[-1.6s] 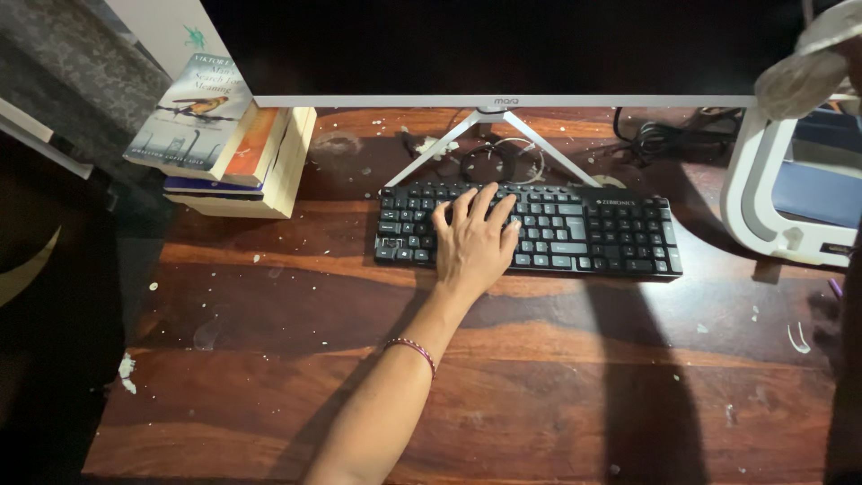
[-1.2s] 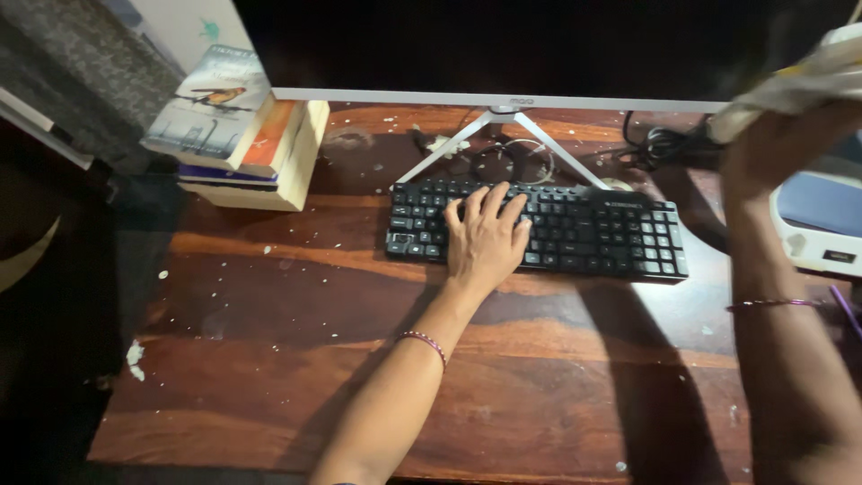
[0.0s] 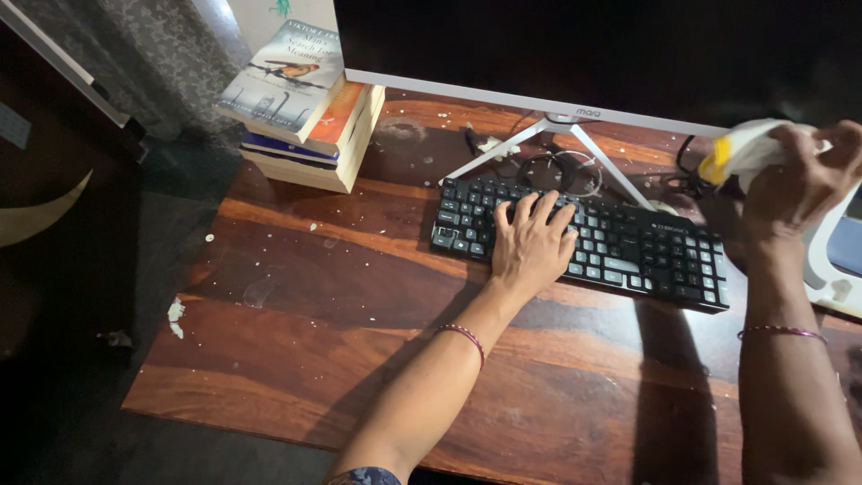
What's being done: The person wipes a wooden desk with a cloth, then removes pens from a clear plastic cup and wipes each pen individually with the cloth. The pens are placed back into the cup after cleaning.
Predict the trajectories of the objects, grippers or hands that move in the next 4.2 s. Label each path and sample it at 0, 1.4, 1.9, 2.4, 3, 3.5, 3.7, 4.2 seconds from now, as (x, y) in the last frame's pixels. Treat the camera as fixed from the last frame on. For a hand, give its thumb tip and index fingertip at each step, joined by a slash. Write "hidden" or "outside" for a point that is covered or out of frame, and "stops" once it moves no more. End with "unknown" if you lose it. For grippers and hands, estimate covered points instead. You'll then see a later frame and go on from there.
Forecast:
white and yellow cloth: (748, 148) (725, 145) (808, 162) (849, 153) (793, 232) (783, 235) (790, 272) (832, 261)
right hand: (785, 146)/(777, 142) (744, 164)/(748, 139) (786, 178)/(831, 151) (836, 173)/(833, 151) (806, 259)/(804, 231) (788, 271)/(794, 238) (791, 302)/(796, 273) (834, 276)/(847, 266)

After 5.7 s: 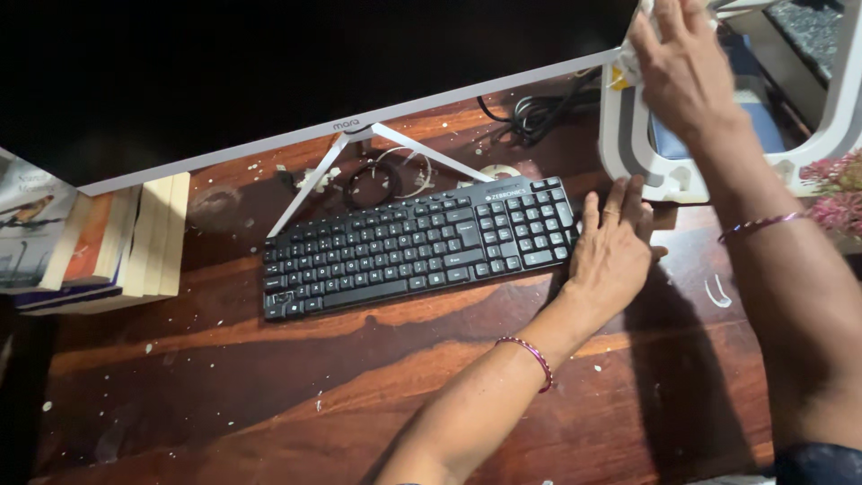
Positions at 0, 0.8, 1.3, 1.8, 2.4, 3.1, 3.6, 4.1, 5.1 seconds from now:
white and yellow cloth: (636, 47) (745, 40) (802, 37) (738, 109) (706, 84) (698, 50) (680, 118) (641, 133) (680, 153)

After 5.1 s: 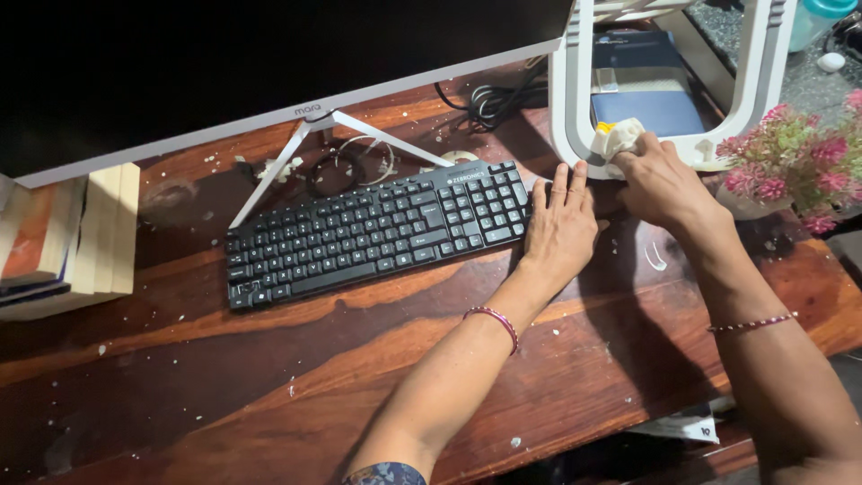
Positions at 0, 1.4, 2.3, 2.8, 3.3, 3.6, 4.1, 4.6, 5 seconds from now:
white and yellow cloth: (617, 140) (604, 213) hidden hidden hidden (780, 239) (508, 271) (484, 262) (495, 290)
clear plastic pen jar: hidden outside outside outside outside (646, 320) (430, 317) (403, 307) (400, 308)
white round jar lid: hidden hidden outside hidden hidden hidden hidden (487, 290) (493, 303)
bunch of mostly blue pens: hidden outside outside outside outside (675, 325) (452, 313) (430, 306) (427, 309)
left hand: (600, 223)/(582, 185) (569, 180)/(565, 149) (616, 295)/(611, 262) (622, 294)/(618, 260) (649, 300)/(639, 257) (611, 380)/(568, 261) (368, 277)/(399, 287) (333, 301)/(350, 294) (333, 277)/(362, 291)
right hand: (630, 186)/(613, 160) (596, 237)/(611, 214) outside outside outside (771, 255)/(765, 228) (504, 283)/(512, 251) (495, 269)/(469, 245) (492, 328)/(486, 271)

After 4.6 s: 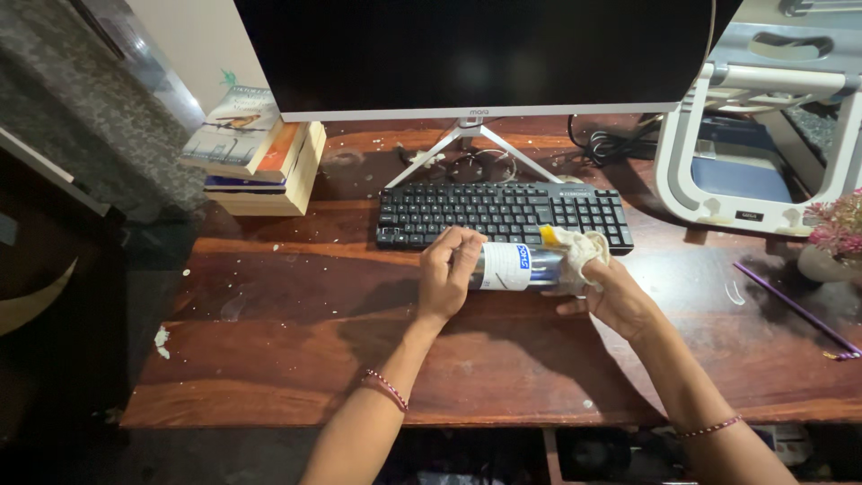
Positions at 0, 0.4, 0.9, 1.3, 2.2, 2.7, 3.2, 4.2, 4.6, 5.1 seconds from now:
white and yellow cloth: (576, 255) (581, 280) (599, 283) (585, 292) (593, 294) (651, 261) (630, 262) (593, 287) stops
clear plastic pen jar: (512, 267) (506, 271) (521, 283) (511, 276) (513, 279) (496, 269) (497, 258) (474, 237) (431, 238) (408, 241)
white round jar lid: (575, 276) (579, 288) (583, 302) hidden hidden hidden hidden (639, 262) stops
bunch of mostly blue pens: (536, 268) (529, 274) (545, 288) (534, 281) (537, 283) (517, 272) (525, 262) (538, 259) (508, 271) (508, 271)
left hand: (473, 239)/(479, 243) (464, 232)/(479, 251) (484, 244)/(493, 255) (471, 232)/(486, 250) (474, 234)/(487, 253) (453, 231)/(461, 244) (466, 223)/(460, 232) (481, 191)/(451, 197) (436, 189)/(407, 197) (413, 193)/(381, 191)
right hand: (588, 257)/(563, 242) (572, 312)/(577, 261) (604, 290)/(583, 266) (582, 329)/(588, 273) (592, 332)/(584, 275) (639, 279)/(662, 237) (627, 285)/(637, 241) (601, 305)/(592, 266) stops

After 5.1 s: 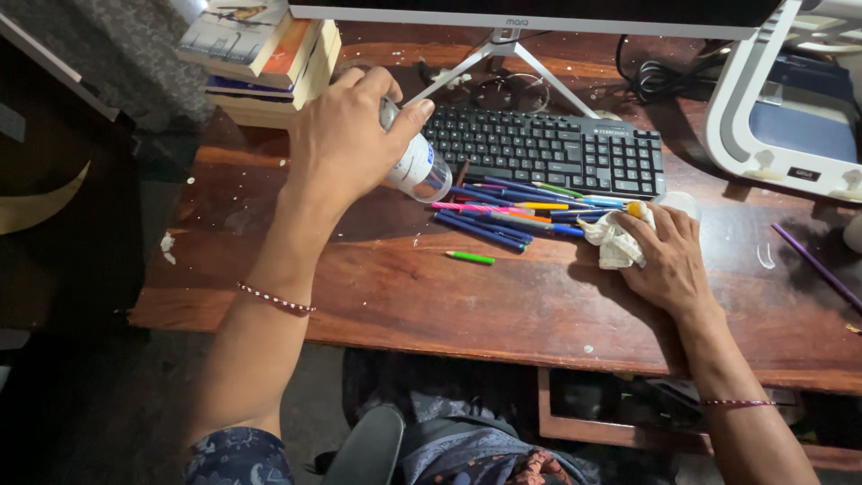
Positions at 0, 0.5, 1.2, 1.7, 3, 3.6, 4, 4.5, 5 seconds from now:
white and yellow cloth: (614, 236) (555, 253) (467, 280) (483, 262) (552, 155) (560, 164) stops
clear plastic pen jar: (416, 164) (356, 168) (427, 258) (351, 175) (362, 173) stops
left hand: (426, 106)/(390, 102) (280, 149)/(300, 146) (402, 306)/(405, 239) (388, 215)/(339, 153) (526, 138)/(536, 124) (540, 151)/(537, 145) (534, 150)/(528, 158) stops
right hand: (619, 253)/(617, 214) (552, 274)/(555, 227) (484, 278)/(459, 247) (485, 277)/(487, 248) (546, 167)/(536, 148) (545, 178)/(548, 154) (541, 174)/(544, 170) (542, 185)/(541, 163) (541, 172)/(540, 165)

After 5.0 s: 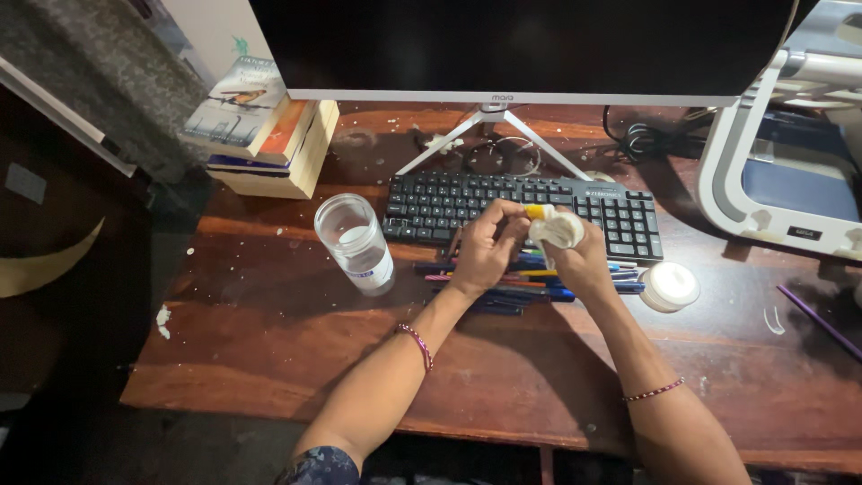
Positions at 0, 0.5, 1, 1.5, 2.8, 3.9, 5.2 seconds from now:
white and yellow cloth: (554, 229) (547, 238) (553, 232) (547, 235) (543, 234) (543, 250) (530, 251)
short green pencil: hidden hidden (512, 200) (344, 211) (364, 270) stops
short brown pencil: (453, 244) (453, 244) (453, 244) (453, 244) hidden (517, 237) hidden
left hand: (528, 222)/(525, 219) (522, 214)/(518, 216) (519, 219)/(524, 203) (329, 228)/(333, 220) (467, 243)/(466, 225) (507, 249)/(517, 238) (501, 239)/(508, 235)
right hand: (540, 235)/(539, 228) (538, 247)/(536, 226) (540, 236)/(549, 222) (544, 236)/(547, 224) (543, 239)/(546, 221) (529, 252)/(529, 240) (521, 253)/(523, 231)

